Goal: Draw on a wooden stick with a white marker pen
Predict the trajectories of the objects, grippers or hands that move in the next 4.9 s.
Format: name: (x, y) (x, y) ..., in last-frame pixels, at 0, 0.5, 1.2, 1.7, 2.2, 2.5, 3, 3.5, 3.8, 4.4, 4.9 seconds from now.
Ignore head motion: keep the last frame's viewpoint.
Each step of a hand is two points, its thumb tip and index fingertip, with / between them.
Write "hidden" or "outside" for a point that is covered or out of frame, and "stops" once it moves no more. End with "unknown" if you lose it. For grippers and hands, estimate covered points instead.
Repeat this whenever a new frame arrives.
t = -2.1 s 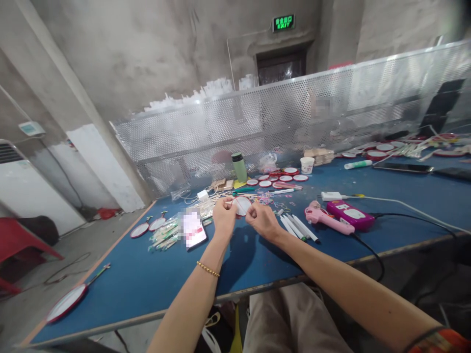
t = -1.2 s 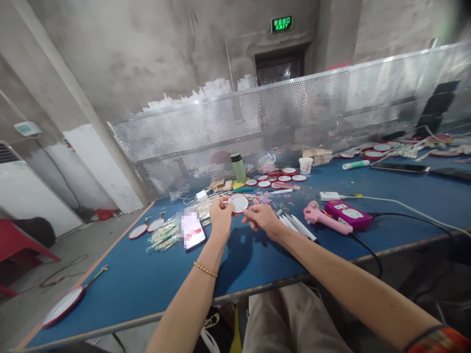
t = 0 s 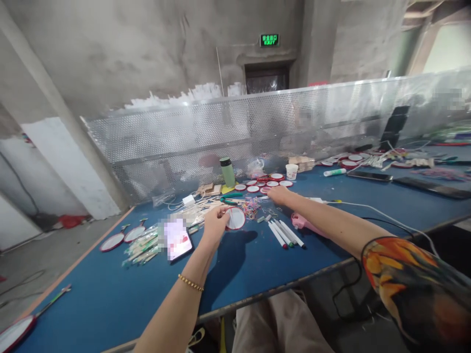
small round white disc with red rim and red patterned back: (235, 219) (235, 218) (235, 218) (232, 221) (232, 229) (232, 229) (232, 229) (232, 229) (226, 225) (231, 221) (233, 223)
right hand: (274, 199)/(266, 195) (273, 197)/(271, 195) (278, 207)/(272, 206) (251, 206)/(252, 205) (237, 212)/(234, 215) (238, 214)/(233, 215) (241, 206)/(239, 212) (240, 204)/(233, 202) (237, 210)/(233, 202) (230, 222)/(225, 211) (230, 223)/(228, 221)

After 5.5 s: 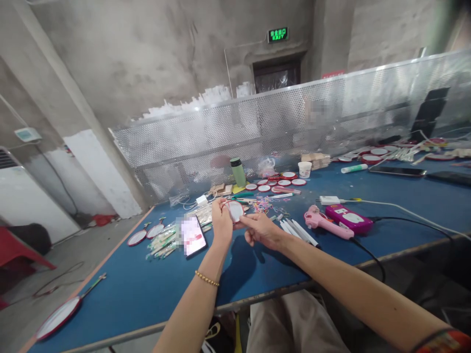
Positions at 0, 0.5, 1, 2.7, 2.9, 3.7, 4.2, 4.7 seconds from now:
small round white disc with red rim and red patterned back: (235, 212) (236, 212) (238, 213) (245, 216) (245, 215) (248, 217) (245, 222) (247, 223)
left hand: (224, 207)/(226, 200) (226, 207)/(228, 201) (230, 207)/(232, 201) (240, 217)/(242, 218) (241, 216)/(241, 217) (246, 211)/(247, 212) (243, 215)/(246, 215) (248, 216)/(248, 219)
right hand: (236, 218)/(237, 225) (236, 219)/(238, 225) (240, 215)/(238, 217) (283, 196)/(278, 192) (282, 198)/(279, 197) (244, 219)/(246, 221) (244, 222)/(247, 226) (244, 211)/(248, 218)

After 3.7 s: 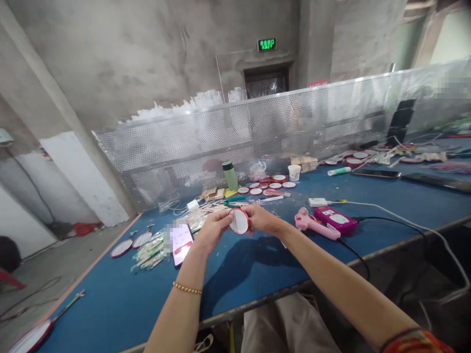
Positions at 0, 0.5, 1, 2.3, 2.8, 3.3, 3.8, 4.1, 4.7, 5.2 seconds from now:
small round white disc with red rim and red patterned back: (239, 222) (237, 227) (238, 228) (233, 225) (225, 225) (228, 225) (233, 239) stops
left hand: (237, 215)/(239, 216) (234, 219)/(237, 220) (239, 221)/(239, 224) (232, 220)/(230, 223) (222, 222)/(225, 222) (224, 224)/(227, 219) (236, 224)/(235, 225) (243, 221)/(240, 228) (239, 223)/(240, 226) (234, 220)/(236, 227)
right hand: (235, 223)/(238, 226) (236, 226)/(238, 230) (235, 215)/(240, 222) (243, 218)/(247, 224) (249, 234)/(246, 239) (250, 234)/(248, 238) (244, 222)/(246, 226) (240, 221)/(241, 224) (245, 218)/(243, 221) (245, 214)/(238, 209)

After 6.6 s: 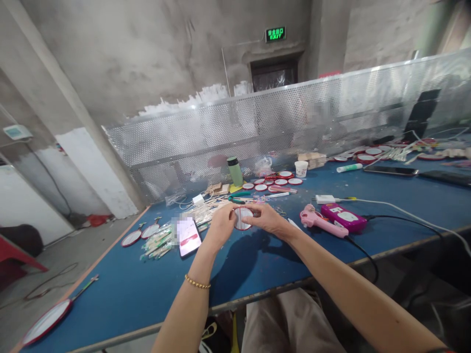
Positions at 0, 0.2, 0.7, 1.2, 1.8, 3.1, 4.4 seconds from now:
small round white disc with red rim and red patterned back: (244, 219) (243, 218) (237, 211) (234, 210) (234, 210) (249, 217) (239, 210)
left hand: (232, 213)/(243, 208) (232, 213)/(244, 208) (225, 210)/(233, 202) (221, 208)/(227, 202) (222, 209)/(229, 203) (242, 215)/(245, 210) (229, 208)/(233, 201)
right hand: (241, 220)/(236, 210) (241, 218)/(236, 211) (242, 209)/(245, 217) (242, 210)/(244, 213) (244, 211)/(245, 210) (254, 210)/(252, 208) (249, 215)/(247, 218)

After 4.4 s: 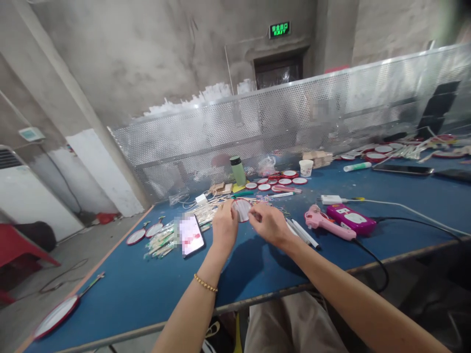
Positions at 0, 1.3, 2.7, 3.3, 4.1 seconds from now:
small round white disc with red rim and red patterned back: (242, 210) (246, 212) (255, 219) stops
left hand: (231, 208)/(236, 201) (233, 208)/(241, 201) (243, 213)/(252, 208) (243, 213)/(251, 208) (245, 213)/(255, 207)
right hand: (252, 215)/(250, 218) (256, 205)/(254, 209) stops

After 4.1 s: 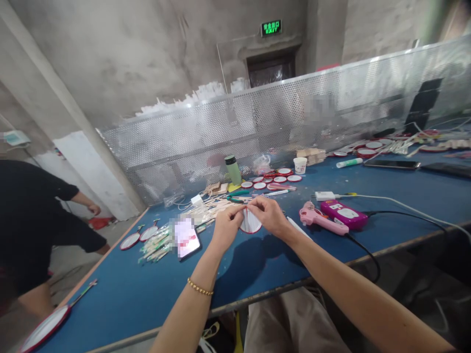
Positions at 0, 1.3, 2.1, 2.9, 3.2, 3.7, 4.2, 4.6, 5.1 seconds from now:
left hand: (241, 213)/(250, 206) (242, 211)/(248, 206) (244, 213)/(243, 212) (242, 213)/(247, 209) (241, 211)/(245, 206) (242, 211)/(243, 212) (243, 213)/(245, 213) (240, 219)/(240, 218) (237, 231)/(243, 231)
right hand: (248, 205)/(249, 210) (250, 203)/(250, 209) (249, 206)/(248, 212) (249, 206)/(249, 213) (251, 204)/(250, 211) (250, 206)/(249, 213) (251, 204)/(250, 210) (252, 212)/(250, 214) (254, 230)/(250, 221)

